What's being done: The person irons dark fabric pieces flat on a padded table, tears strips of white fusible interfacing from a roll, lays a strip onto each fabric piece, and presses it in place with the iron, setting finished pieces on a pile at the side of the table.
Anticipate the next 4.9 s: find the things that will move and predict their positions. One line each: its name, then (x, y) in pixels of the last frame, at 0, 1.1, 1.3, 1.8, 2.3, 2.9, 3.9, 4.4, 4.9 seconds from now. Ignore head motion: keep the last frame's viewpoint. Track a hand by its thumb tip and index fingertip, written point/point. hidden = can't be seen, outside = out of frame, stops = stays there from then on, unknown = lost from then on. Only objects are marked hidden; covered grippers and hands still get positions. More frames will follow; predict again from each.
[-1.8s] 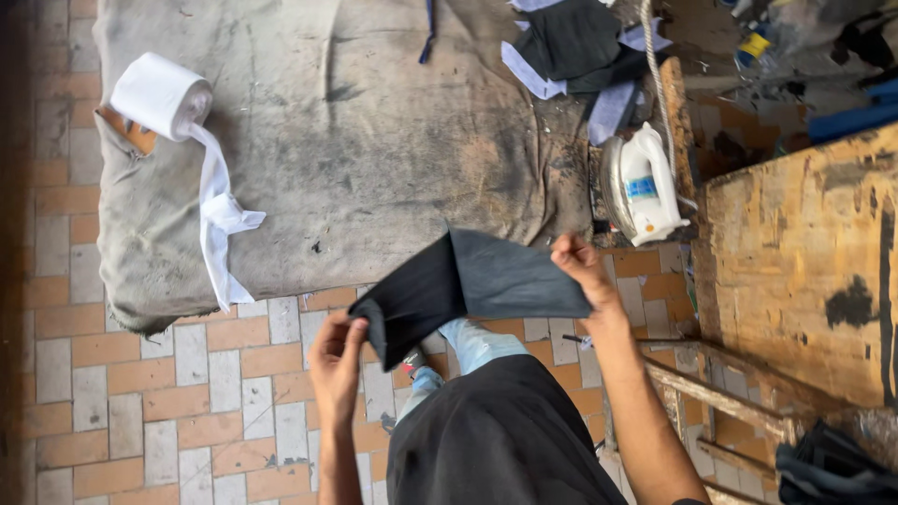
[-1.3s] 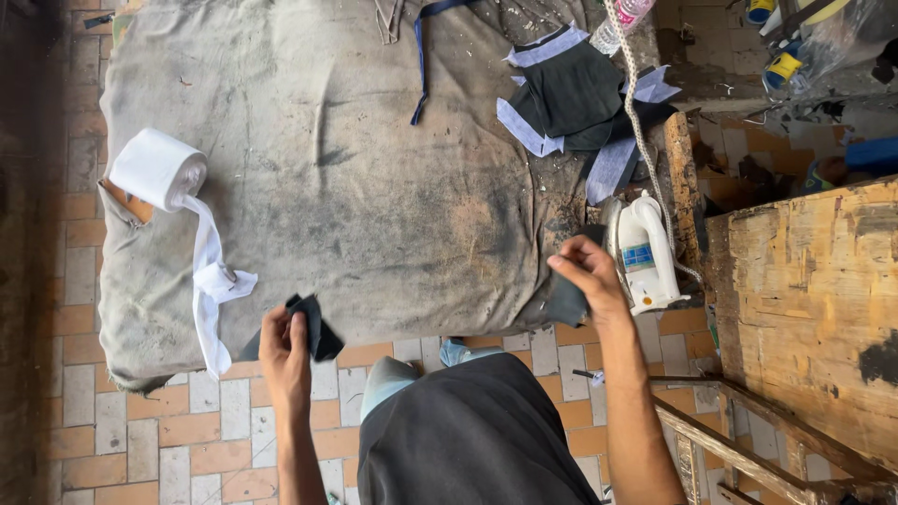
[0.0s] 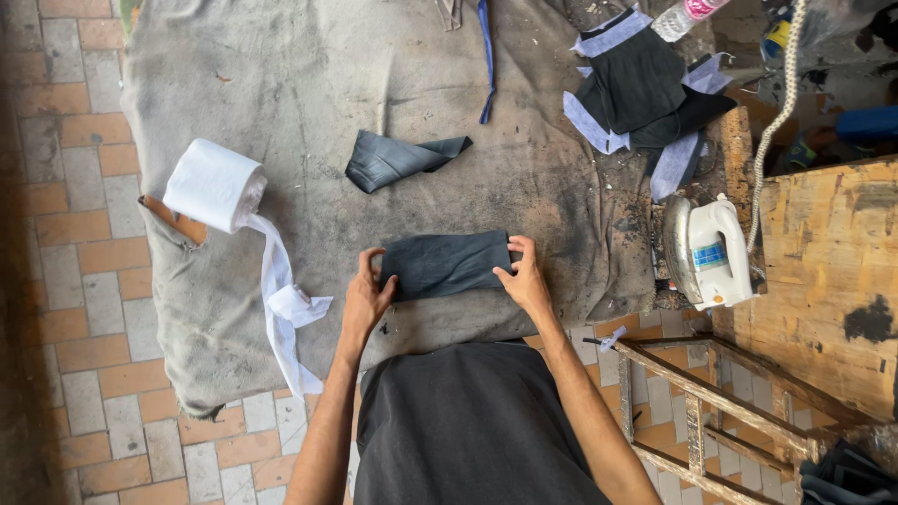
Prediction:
dark fabric piece: (445, 265) (478, 271) (491, 268) (504, 262) stops
white interfacing strip: (281, 325) (213, 271) (336, 266) (432, 281) (463, 284) (468, 301) (476, 294) (475, 287) (467, 272)
left hand: (397, 275)/(382, 253) (190, 294)/(156, 293) (393, 305)/(384, 274) (515, 354)/(512, 309) (395, 274)/(402, 257) (421, 306)/(414, 274) (433, 319)/(426, 291) (411, 315)/(414, 301) (393, 299)/(402, 289)
right hand: (490, 265)/(512, 230) (509, 270)/(523, 249) (515, 265)/(522, 250) (477, 278)/(472, 264) (514, 294)/(503, 276) (528, 275)/(537, 252) (524, 283)/(520, 272) (541, 273)/(545, 251) (529, 256)/(532, 257)

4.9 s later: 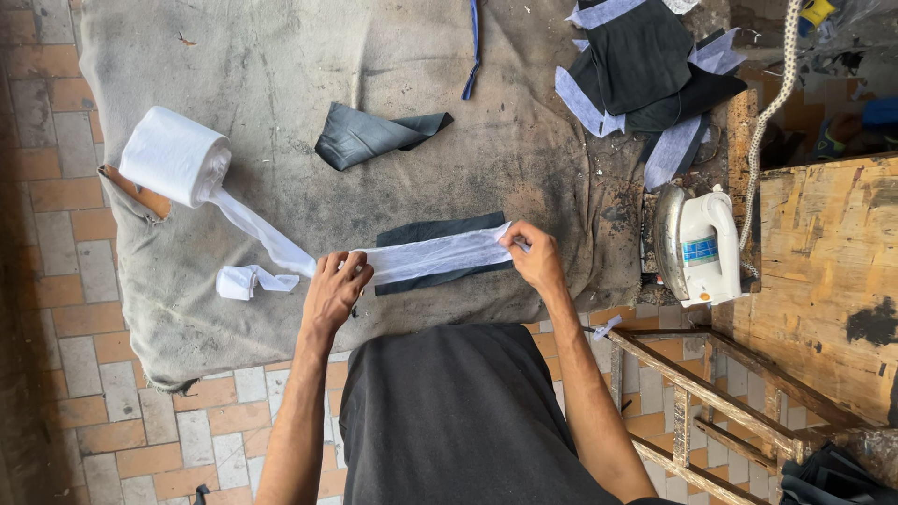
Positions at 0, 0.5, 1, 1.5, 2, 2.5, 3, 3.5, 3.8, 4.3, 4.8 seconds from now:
left hand: (358, 279)/(368, 269) (360, 282)/(364, 273) (357, 280)/(364, 265) (357, 283)/(362, 266) (358, 281)/(364, 270) (382, 275)/(371, 251) (375, 289)/(372, 252) stops
right hand: (503, 241)/(507, 242) (508, 244)/(495, 229) (506, 241)/(492, 225) (507, 236)/(495, 219) (502, 238)/(490, 222) (508, 247)/(494, 224) (498, 255)/(494, 229) (504, 268)/(502, 223) (509, 255)/(512, 231) (513, 247)/(523, 245) (521, 247)/(531, 238)

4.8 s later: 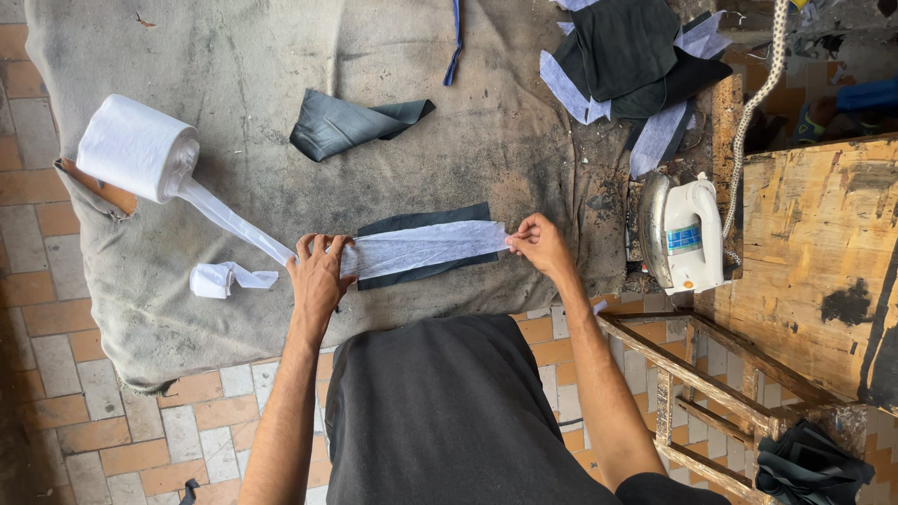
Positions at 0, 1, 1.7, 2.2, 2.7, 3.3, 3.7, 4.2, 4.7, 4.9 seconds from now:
left hand: (355, 282)/(351, 239) (357, 280)/(352, 238) (349, 280)/(349, 241) (352, 287)/(350, 267) (343, 272)/(343, 255) (340, 250)/(333, 250) (346, 284)/(349, 273) (345, 287)/(348, 277) (350, 277)/(341, 259) (357, 264)/(344, 259)
right hand: (503, 235)/(513, 226) (485, 240)/(481, 233) (478, 265)/(467, 229) (507, 248)/(507, 244) (503, 255)/(501, 241) (505, 249)/(501, 239) (508, 244)/(508, 242) (504, 253)/(502, 240) (513, 250)/(508, 238) (495, 233)/(502, 227)

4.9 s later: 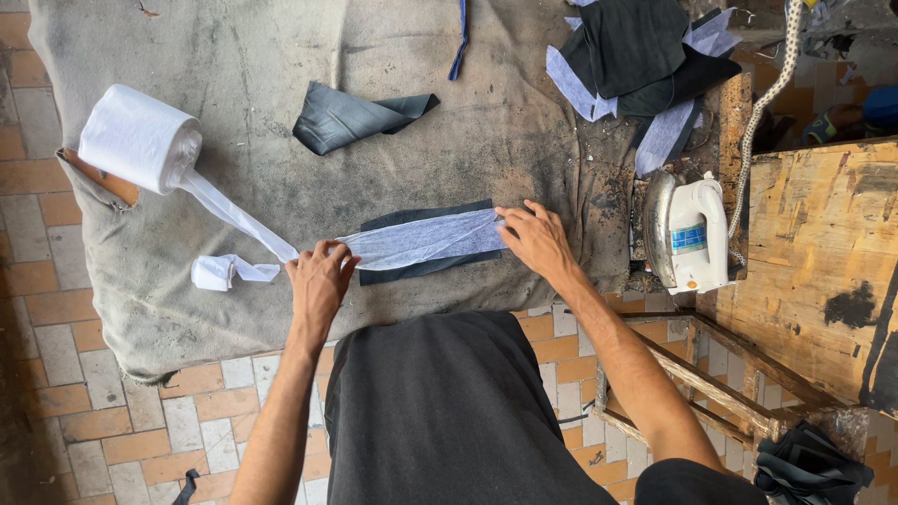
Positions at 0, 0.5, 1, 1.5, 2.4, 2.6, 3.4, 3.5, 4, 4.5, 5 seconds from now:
white interfacing strip: (427, 238) (425, 233) (417, 239) (415, 241) (363, 249) (358, 244) (264, 176) (263, 169) (290, 177) (268, 214) (205, 354)
white corded iron: (689, 236) (689, 236) (689, 236) (689, 236) (642, 229) (526, 225) (469, 222) (470, 221) (475, 227) (480, 234) (455, 243)
left hand: (359, 260)/(346, 254) (355, 278)/(344, 244) (350, 269)/(344, 241) (354, 268)/(353, 237) (354, 269)/(356, 234) (357, 267)/(356, 232) (340, 276)/(336, 235) (341, 274)/(336, 234) (350, 279)/(345, 241) stops
right hand: (498, 230)/(505, 224) (491, 249)/(494, 215) (491, 250)/(497, 208) (493, 250)/(499, 209) (631, 223)/(653, 217) (513, 250)/(527, 225) (466, 257)/(470, 240) (468, 258)/(473, 241) (472, 266)/(491, 250) (478, 265)/(485, 243) (453, 264)/(474, 242)

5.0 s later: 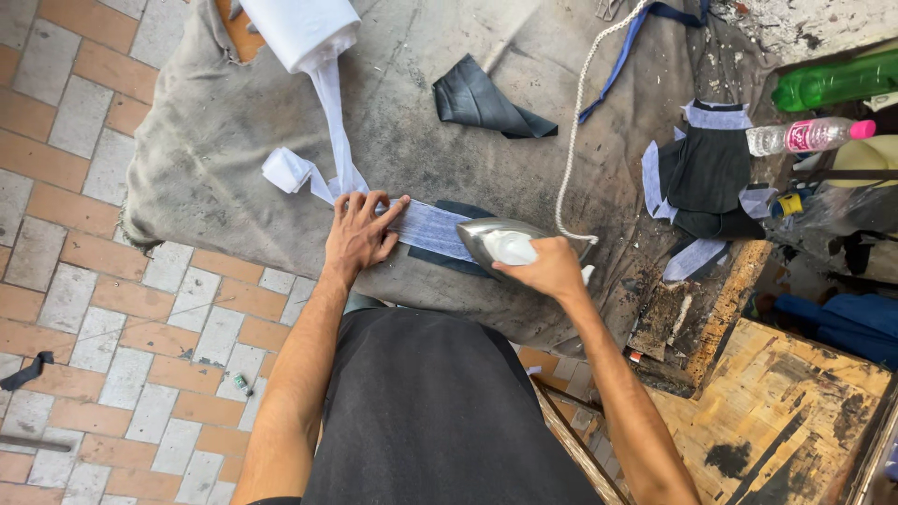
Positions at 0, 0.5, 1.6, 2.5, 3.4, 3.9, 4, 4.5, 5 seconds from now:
white interfacing strip: (434, 229) (379, 160) (388, 160) (427, 249) (551, 339) stops
white corded iron: (516, 248) (464, 227) (467, 234) (470, 244) (469, 247) (523, 272) (540, 284) (570, 296) (573, 293)
left hand: (399, 230)/(413, 189) (392, 231)/(401, 195) (398, 242)/(397, 206) (406, 225)/(400, 222) (342, 299)/(374, 260) (394, 285)/(415, 257) (405, 274)/(420, 243) (439, 246)/(446, 209) (432, 257)/(437, 221)
right hand: (497, 265)/(519, 256) (443, 262)/(462, 253) (452, 271)/(472, 265) (448, 263)/(471, 254) (445, 259)/(471, 247) (512, 280)/(522, 270) (522, 291)/(534, 282) (547, 302)/(566, 299) (545, 310)/(571, 310)

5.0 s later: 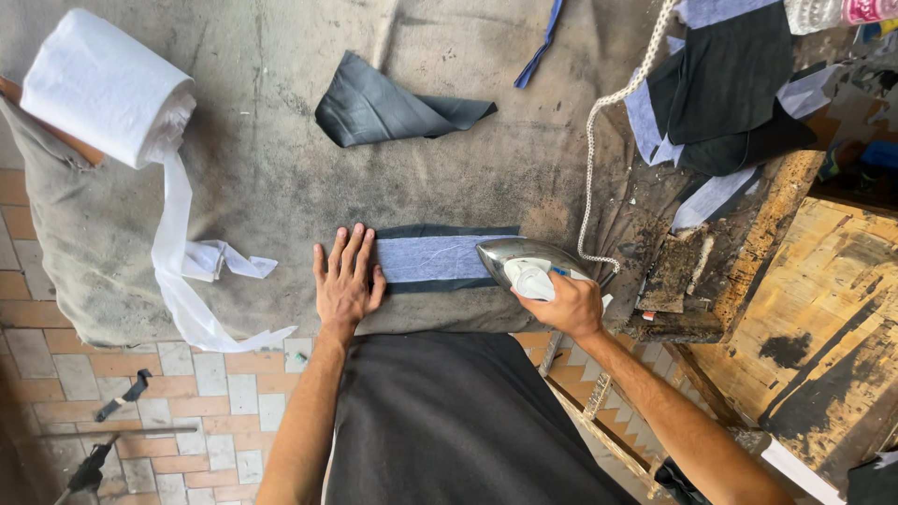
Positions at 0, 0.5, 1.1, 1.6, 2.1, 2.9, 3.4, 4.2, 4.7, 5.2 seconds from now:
dark fabric piece: (448, 258) (448, 258) (439, 261) (445, 260) (447, 264) (452, 274) (526, 341) (548, 257) (695, 146) (695, 146)
dark fabric piece: (390, 108) (390, 108) (390, 108) (390, 108) (390, 108) (390, 108) (390, 108) (390, 108) (408, 103) (492, 247)
white interfacing strip: (436, 258) (436, 258) (431, 263) (434, 251) (430, 253) (461, 279) (572, 344) (542, 266) (700, 141) (700, 141)
white corded iron: (540, 274) (544, 275) (484, 276) (454, 275) (457, 281) (569, 312) (678, 304) (684, 317) stops
left hand: (378, 264)/(370, 226) (381, 262)/(371, 224) (386, 254)/(379, 241) (384, 247)/(373, 235) (387, 252)/(376, 243) (383, 272)/(383, 263) (430, 371)/(454, 367) (416, 279)/(415, 248) (377, 115)/(332, 73) (508, 356)/(526, 342)
right hand: (517, 292)/(546, 285) (536, 280)/(552, 266) (462, 307)/(481, 277) (435, 307)/(457, 295) (432, 315)/(458, 302) (543, 339)/(567, 315) (673, 297)/(716, 281) (571, 246)/(596, 208) (481, 277)/(474, 269) (524, 264)/(518, 246)

